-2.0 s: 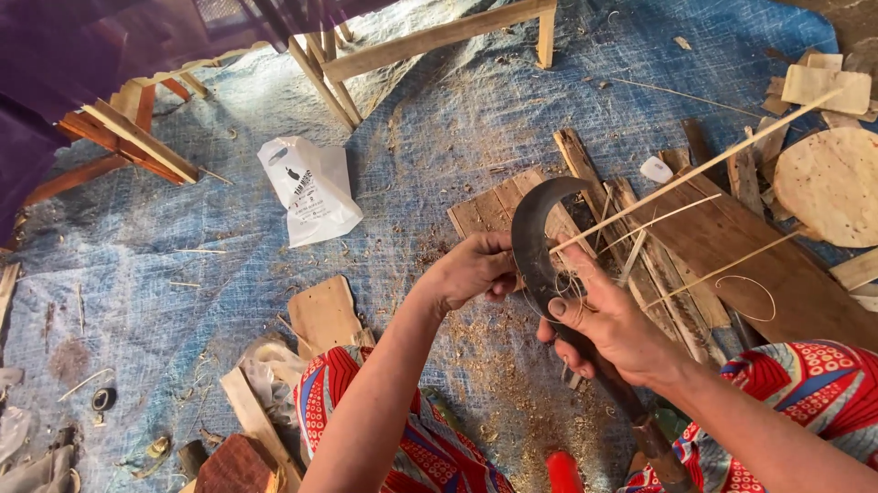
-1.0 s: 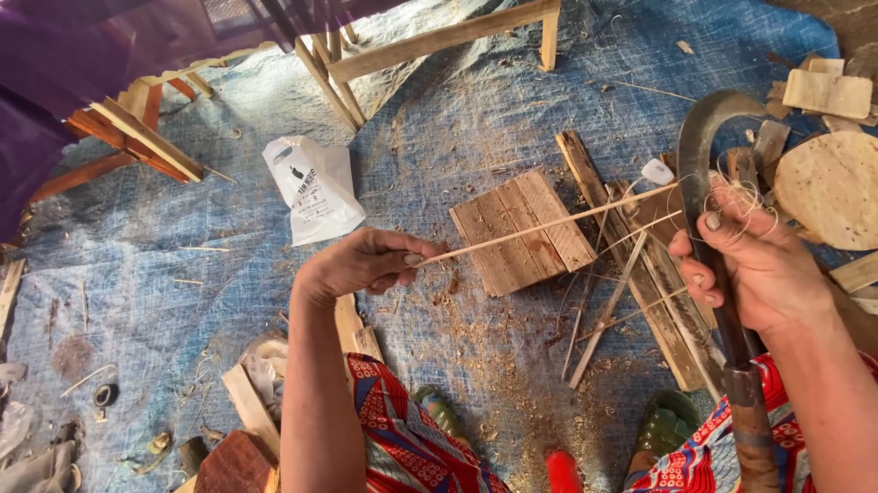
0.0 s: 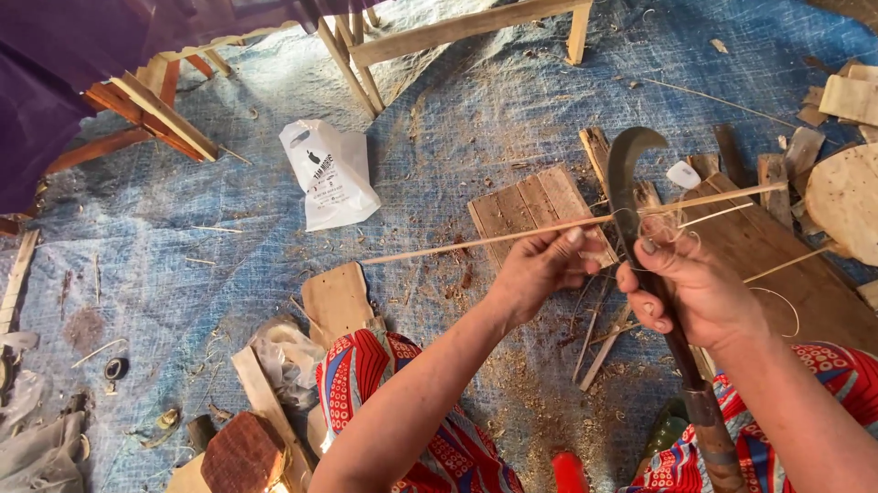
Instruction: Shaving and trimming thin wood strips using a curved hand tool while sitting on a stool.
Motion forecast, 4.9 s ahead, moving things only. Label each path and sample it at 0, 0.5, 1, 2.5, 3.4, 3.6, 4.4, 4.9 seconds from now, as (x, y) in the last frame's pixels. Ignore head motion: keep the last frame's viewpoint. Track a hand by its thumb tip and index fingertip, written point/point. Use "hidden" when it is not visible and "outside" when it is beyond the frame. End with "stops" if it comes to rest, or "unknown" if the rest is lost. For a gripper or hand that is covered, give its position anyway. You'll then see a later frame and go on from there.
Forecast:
curved billhook knife: (675, 336) (706, 333) (700, 331) (661, 356) (723, 334) (748, 327) (635, 361) (640, 357)
long thin wood strip: (573, 225) (599, 221) (606, 235) (564, 245) (526, 239) (516, 244) (577, 257) (565, 259)
left hand: (581, 244)/(594, 235) (575, 248)/(584, 229) (564, 254)/(576, 246) (547, 253)/(556, 243) (511, 249)/(526, 240) (501, 252)/(515, 241) (551, 264)/(564, 260) (549, 262)/(560, 256)
right hand: (636, 251)/(636, 263) (674, 245)/(684, 259) (666, 247)/(670, 243) (628, 272)/(622, 225) (687, 247)/(686, 193) (724, 237)/(723, 183) (609, 290)/(603, 245) (613, 290)/(608, 245)

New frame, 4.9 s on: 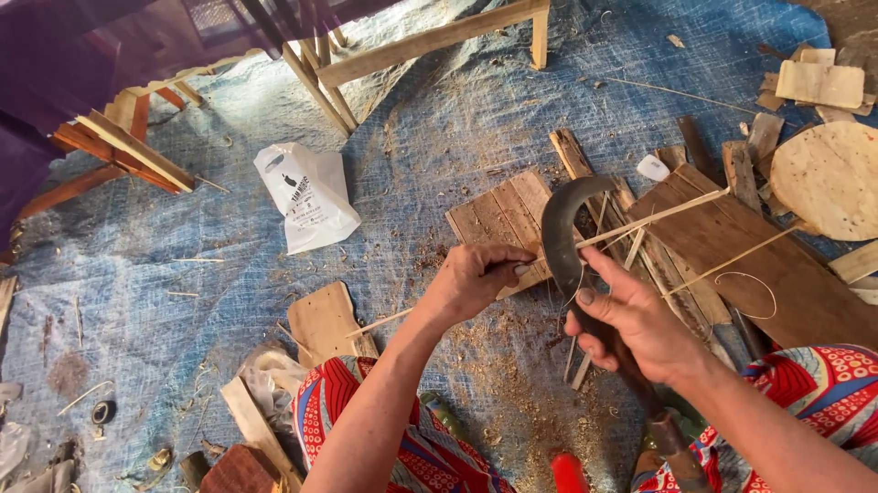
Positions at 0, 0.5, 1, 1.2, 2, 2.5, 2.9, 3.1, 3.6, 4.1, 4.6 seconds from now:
curved billhook knife: (619, 352) (615, 351) (629, 349) (686, 326) (714, 321) (627, 347) (684, 324) (638, 346) (707, 330) (682, 338) (631, 361)
long thin wood strip: (538, 262) (540, 256) (527, 258) (517, 258) (477, 249) (555, 251) (526, 258) (528, 254) (481, 262) (535, 260) (568, 256)
left hand: (522, 267)/(533, 259) (526, 262)/(535, 253) (508, 266)/(523, 254) (496, 266)/(512, 254) (469, 253)/(484, 250) (523, 261)/(541, 260) (509, 264)/(523, 261) (505, 261)/(519, 258) (473, 266)/(482, 272) (510, 269)/(533, 270) (530, 269)/(553, 267)
right hand: (587, 289)/(580, 244) (585, 287)/(583, 240) (594, 287)/(579, 236) (652, 249)/(644, 216) (687, 239)/(686, 201) (589, 291)/(588, 242) (637, 253)/(625, 217) (602, 281)/(597, 223) (673, 256)/(667, 214) (637, 268)/(624, 217) (595, 311)/(592, 249)

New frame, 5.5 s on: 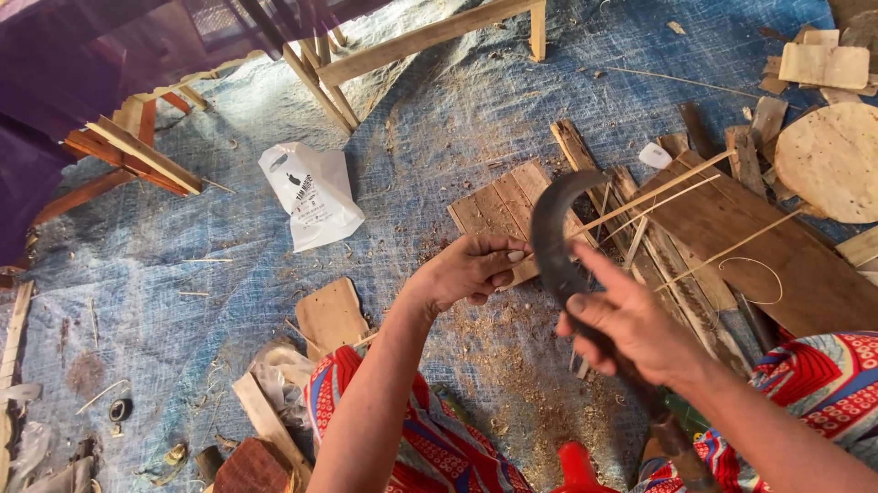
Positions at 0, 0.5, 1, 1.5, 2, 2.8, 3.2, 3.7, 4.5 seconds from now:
curved billhook knife: (620, 360) (640, 351) (747, 312) (652, 345) (649, 334) (757, 302) (614, 362) (620, 353) (728, 312)
long thin wood strip: (543, 248) (551, 247) (496, 257) (516, 254) (515, 253) (470, 259) (546, 243) (535, 251) (467, 253)
left hand: (516, 255)/(534, 255) (523, 255)/(543, 260) (481, 256)/(499, 263) (497, 256)/(520, 258) (480, 263)/(504, 263) (463, 258)/(475, 272) (516, 252)/(532, 252) (508, 254)/(528, 253) (465, 253)/(485, 252)
right hand: (580, 296)/(579, 238) (597, 279)/(593, 223) (713, 226)/(715, 165) (605, 275)/(609, 222) (604, 259)/(613, 215) (733, 215)/(737, 157) (567, 299)/(569, 242) (580, 283)/(584, 230) (697, 228)/(697, 181)

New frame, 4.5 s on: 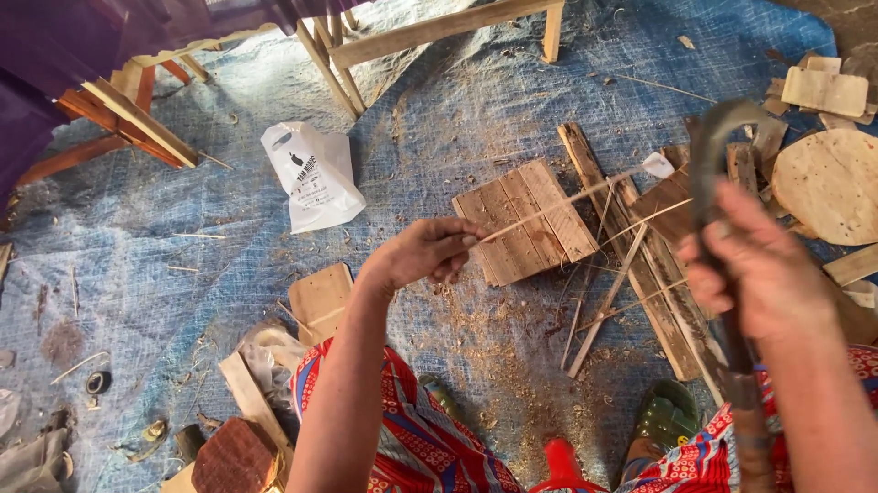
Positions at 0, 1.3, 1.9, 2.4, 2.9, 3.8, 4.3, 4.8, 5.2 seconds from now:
curved billhook knife: (730, 318) (651, 335) (661, 316) hidden hidden (733, 319) (690, 325) (682, 327) (713, 323)
long thin wood strip: (476, 244) (525, 250) (543, 243) (448, 140) (492, 179) (683, 231) (688, 180) (665, 195) (652, 189)
left hand: (474, 243)/(493, 244) (496, 252)/(523, 249) (503, 248)/(531, 247) (433, 161)/(444, 158) (494, 179)/(490, 174) (544, 237)/(556, 233) (542, 269)/(556, 267) (511, 266)/(530, 268) (498, 260)/(517, 251)
right hand: (706, 234)/(709, 188) (621, 271)/(620, 210) (629, 268)/(625, 219) unknown

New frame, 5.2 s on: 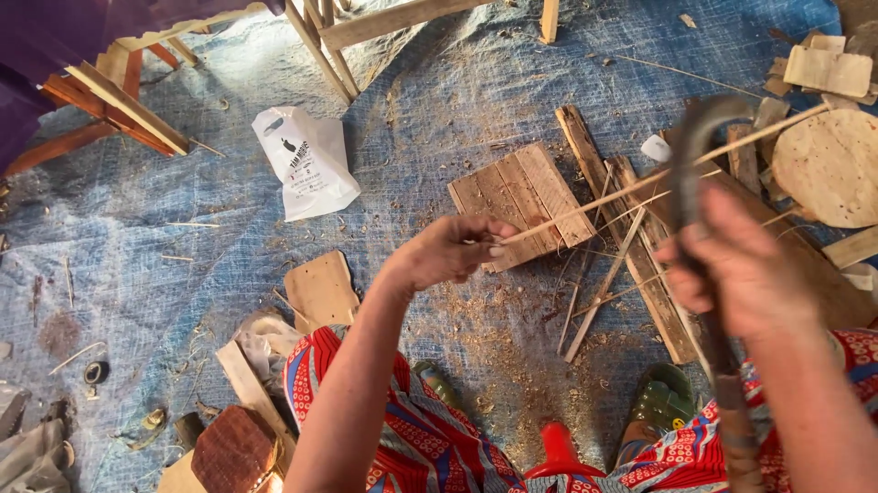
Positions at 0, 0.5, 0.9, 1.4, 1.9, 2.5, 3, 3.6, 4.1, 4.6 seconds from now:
curved billhook knife: (712, 315) (648, 336) (623, 348) (778, 307) (625, 343) (716, 309) (649, 336) (630, 344) (642, 339) (682, 330)
long thin wood strip: (652, 179) (686, 190) (690, 191) (559, 173) (708, 177) (644, 196) (659, 167) (693, 182) (677, 204) (632, 175)
left hand: (495, 254)/(514, 244) (513, 259)/(533, 250) (510, 255)/(527, 246) (438, 239)/(452, 230) (530, 250)/(549, 242) (475, 253)/(495, 250) (507, 239)/(525, 234) (518, 251)/(540, 235) (501, 251)/(520, 237) (486, 243)/(510, 231)
right hand: (684, 237)/(676, 199) (607, 277)/(603, 219) (585, 284)/(579, 230) (771, 225)/(780, 165) (582, 283)/(580, 227) (686, 232)/(679, 184) (616, 268)/(608, 226) (591, 274)/(594, 221) (605, 271)/(601, 220) (650, 257)/(640, 202)

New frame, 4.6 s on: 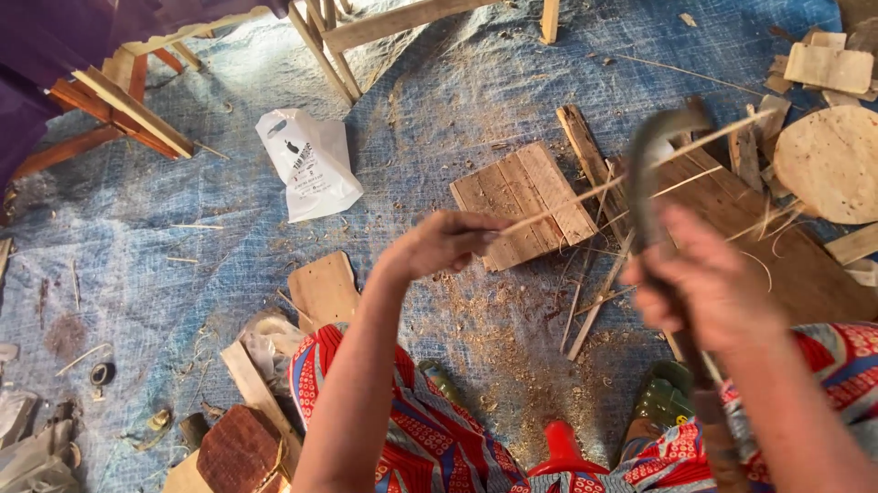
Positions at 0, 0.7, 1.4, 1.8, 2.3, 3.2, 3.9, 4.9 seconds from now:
curved billhook knife: (682, 326) (632, 339) (620, 351) (678, 322) (747, 307) (644, 329) (615, 350) (720, 318)
long thin wood strip: (631, 174) (670, 194) (669, 167) (655, 197) (588, 208) (644, 199) (661, 200) (567, 195)
left hand: (487, 241)/(511, 230) (500, 247)/(521, 238) (506, 244)/(529, 236) (485, 257)/(511, 241) (434, 251)/(454, 241) (482, 248)/(507, 242) (524, 251)/(541, 246) (434, 246)/(456, 239)
right hand: (649, 254)/(639, 200) (595, 272)/(592, 210) (583, 279)/(580, 230) (640, 258)/(637, 195) (724, 222)/(728, 170) (614, 263)/(610, 210) (569, 288)/(566, 239) (702, 240)/(696, 180)

